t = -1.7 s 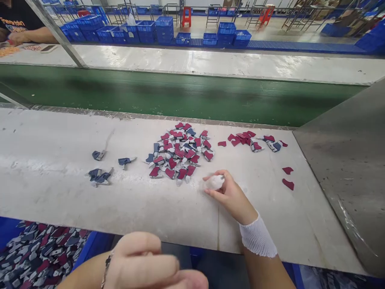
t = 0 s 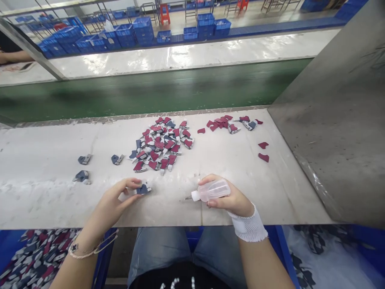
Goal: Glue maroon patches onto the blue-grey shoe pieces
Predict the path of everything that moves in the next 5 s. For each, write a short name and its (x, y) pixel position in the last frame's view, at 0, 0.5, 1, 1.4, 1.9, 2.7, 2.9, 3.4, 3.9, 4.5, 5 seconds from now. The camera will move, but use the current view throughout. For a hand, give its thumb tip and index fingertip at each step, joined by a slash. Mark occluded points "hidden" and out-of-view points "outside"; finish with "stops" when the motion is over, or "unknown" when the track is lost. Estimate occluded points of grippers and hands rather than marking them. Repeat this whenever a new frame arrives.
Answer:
clear plastic glue bottle: (212, 190) (226, 183) (217, 169) (216, 185) (211, 187) (208, 190) (208, 191) (208, 193) (209, 195) (208, 192) (214, 191)
blue-grey shoe piece: (143, 189) (182, 175) (174, 156) (178, 168) stops
left hand: (142, 193)/(139, 188) (180, 163)/(180, 168) (186, 184)/(184, 162) (195, 196)/(186, 183) (195, 196)/(187, 182) (194, 196)/(187, 181) (194, 198)/(187, 181) (194, 198)/(187, 181) (193, 197)/(186, 180) (193, 196)/(186, 179) (194, 192)/(185, 180)
right hand: (209, 206)/(201, 185) (221, 202)/(213, 177) (213, 181)/(207, 165) (196, 191)/(203, 177) (190, 187)/(198, 177) (187, 187)/(193, 182) (186, 187)/(193, 182) (187, 188)/(196, 186) (189, 190)/(197, 186) (189, 190)/(195, 182) (193, 189)/(199, 185)

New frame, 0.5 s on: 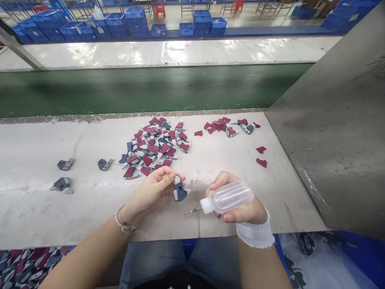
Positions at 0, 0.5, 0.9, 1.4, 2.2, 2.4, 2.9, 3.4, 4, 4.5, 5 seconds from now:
clear plastic glue bottle: (229, 197) (217, 181) (217, 198) (212, 202) (209, 205) (208, 207) (208, 209) (209, 211) (209, 208) (215, 207) (214, 207)
blue-grey shoe piece: (180, 191) (171, 169) (175, 182) (172, 182) stops
left hand: (176, 172)/(175, 176) (183, 196)/(180, 169) (192, 207)/(182, 192) (192, 207)/(184, 191) (191, 207)/(184, 189) (191, 209)/(183, 190) (191, 209)/(183, 189) (190, 207)/(182, 188) (190, 207)/(182, 188) (191, 203)/(181, 188) (191, 203)/(181, 188)
right hand: (224, 221)/(213, 190) (214, 195)/(207, 175) (195, 206)/(203, 189) (188, 201)/(197, 190) (184, 202)/(191, 196) (183, 201)/(192, 197) (185, 203)/(195, 202) (187, 205)/(196, 201) (187, 205)/(193, 196) (191, 203)/(198, 199) (190, 202)/(198, 200)

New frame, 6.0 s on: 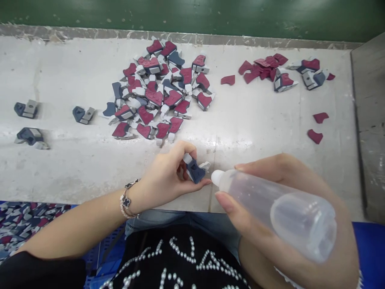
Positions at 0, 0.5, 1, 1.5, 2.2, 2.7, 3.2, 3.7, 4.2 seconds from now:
clear plastic glue bottle: (277, 211) (366, 202) (221, 173) (205, 174) (217, 148) stops
blue-grey shoe piece: (195, 169) (191, 171) (193, 176) (84, 142) (204, 190) (207, 190) (208, 198) (204, 201) (206, 215)
maroon patch: (315, 136) (315, 136) (315, 136) (315, 136) (308, 130) (280, 129) (249, 237) (219, 229) (210, 218)
left hand: (208, 183)/(194, 161) (209, 207)/(193, 163) (213, 208)/(194, 170) (155, 153)/(106, 125) (209, 200)/(203, 185) (213, 198)/(205, 189) (214, 207)/(205, 198) (210, 209)/(200, 203) (213, 219)/(205, 215)
right hand: (216, 190)/(237, 186) (355, 194)/(287, 172) (240, 153)/(246, 143) (196, 184)/(202, 171) (316, 135)/(314, 136) (277, 130)/(283, 132) (253, 243)/(250, 232) (227, 235)/(227, 227) (223, 230)/(226, 219)

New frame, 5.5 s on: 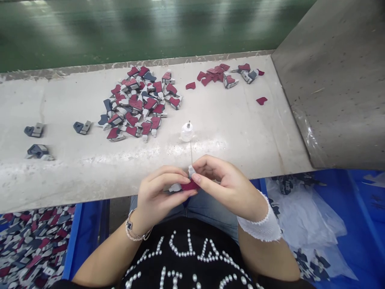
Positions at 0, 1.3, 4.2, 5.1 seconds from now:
clear plastic glue bottle: (187, 132) (187, 132) (187, 132) (219, 150)
blue-grey shoe piece: (82, 128) (82, 128) (82, 128) (104, 164)
left hand: (194, 193)/(189, 182) (190, 190)/(186, 187) (73, 126)/(65, 119) (118, 164)/(113, 160)
right hand: (192, 174)/(191, 177) (193, 185)/(181, 177) unknown

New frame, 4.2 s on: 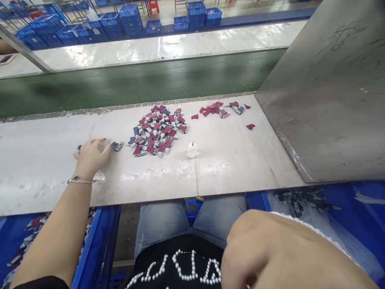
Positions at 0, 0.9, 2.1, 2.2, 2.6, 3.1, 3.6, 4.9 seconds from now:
clear plastic glue bottle: (192, 150) (212, 158) (222, 173) (220, 173) (217, 184) (213, 190) (212, 195) (213, 195)
blue-grey shoe piece: (117, 146) (132, 171) (181, 176) (186, 177) (189, 184) stops
left hand: (112, 144)/(107, 139) (141, 172)/(137, 169) (179, 175)/(180, 167) (190, 189)/(184, 168) (199, 195)/(189, 177) (197, 198)/(191, 179) stops
right hand: outside (210, 166)/(209, 154) (213, 193)/(215, 174) (209, 192)/(214, 175) (203, 196)/(205, 177) (195, 196)/(203, 189) (191, 199)/(198, 191) (191, 200)/(200, 192)

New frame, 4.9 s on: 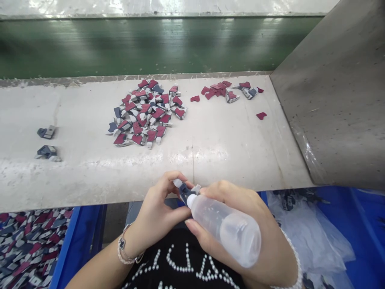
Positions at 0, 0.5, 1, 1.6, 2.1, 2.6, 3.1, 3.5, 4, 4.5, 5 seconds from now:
clear plastic glue bottle: (226, 228) (224, 225) (229, 238) (236, 225) (247, 235) (245, 248) (287, 212) (223, 158) (187, 142) stops
blue-grey shoe piece: (185, 191) (185, 191) (183, 189) (185, 193) (184, 193) (186, 196) (176, 194) (168, 194) (169, 180) (168, 178) (172, 183)
maroon patch: (261, 116) (261, 116) (261, 116) (261, 116) (261, 116) (261, 116) (261, 116) (261, 116) (261, 116) (257, 111) (252, 119)
left hand: (191, 204)/(188, 183) (190, 205)/(188, 183) (191, 199)/(181, 178) (190, 201)/(184, 181) (192, 201)/(182, 181) (195, 204)/(184, 185) (190, 207)/(173, 184) (184, 206)/(166, 183) (184, 191)/(167, 179) (178, 182)/(168, 175) (183, 188)/(172, 179)
right hand: (188, 222)/(201, 211) (187, 221)/(201, 209) (188, 231)/(203, 219) (194, 220)/(215, 216) (200, 215)/(227, 224) (193, 229)/(218, 232) (296, 237)/(249, 190) (214, 161)/(219, 147) (206, 146)/(202, 125) (253, 105)/(256, 105) (248, 116)/(250, 118)

